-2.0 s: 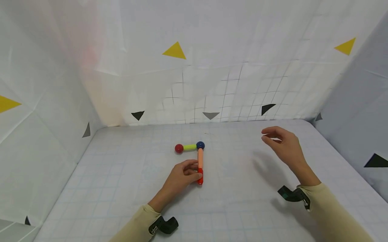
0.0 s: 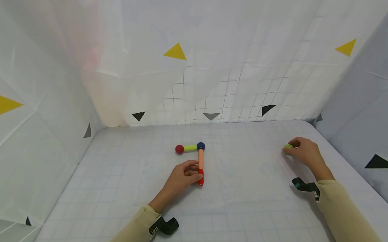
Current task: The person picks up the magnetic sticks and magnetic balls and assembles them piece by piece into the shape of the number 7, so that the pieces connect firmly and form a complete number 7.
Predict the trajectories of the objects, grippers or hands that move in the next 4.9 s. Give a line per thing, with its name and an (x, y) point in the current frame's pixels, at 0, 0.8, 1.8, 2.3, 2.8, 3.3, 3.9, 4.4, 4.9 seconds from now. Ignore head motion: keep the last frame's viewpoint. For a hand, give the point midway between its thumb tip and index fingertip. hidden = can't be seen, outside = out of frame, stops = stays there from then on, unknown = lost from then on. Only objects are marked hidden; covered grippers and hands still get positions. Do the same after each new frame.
green magnetic ball: (289, 149) (289, 143) (284, 140) (276, 139) (269, 138) (261, 140) (253, 144) (246, 147) (239, 152)
right hand: (291, 148) (290, 141) (287, 139) (279, 138) (273, 138) (265, 139) (256, 144) (249, 148) (242, 153)

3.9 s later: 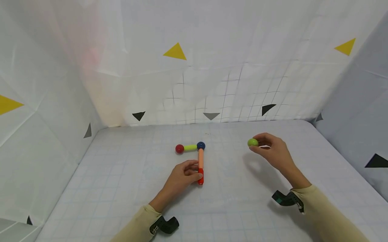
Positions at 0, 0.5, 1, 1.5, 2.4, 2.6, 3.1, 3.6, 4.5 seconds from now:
green magnetic ball: (253, 143) (246, 146) (239, 151) (232, 157) (219, 169) (216, 171) (210, 179) (206, 184) (203, 188)
right hand: (256, 143) (249, 147) (242, 152) (234, 159) (221, 170) (219, 174) (212, 181) (209, 186) (205, 190)

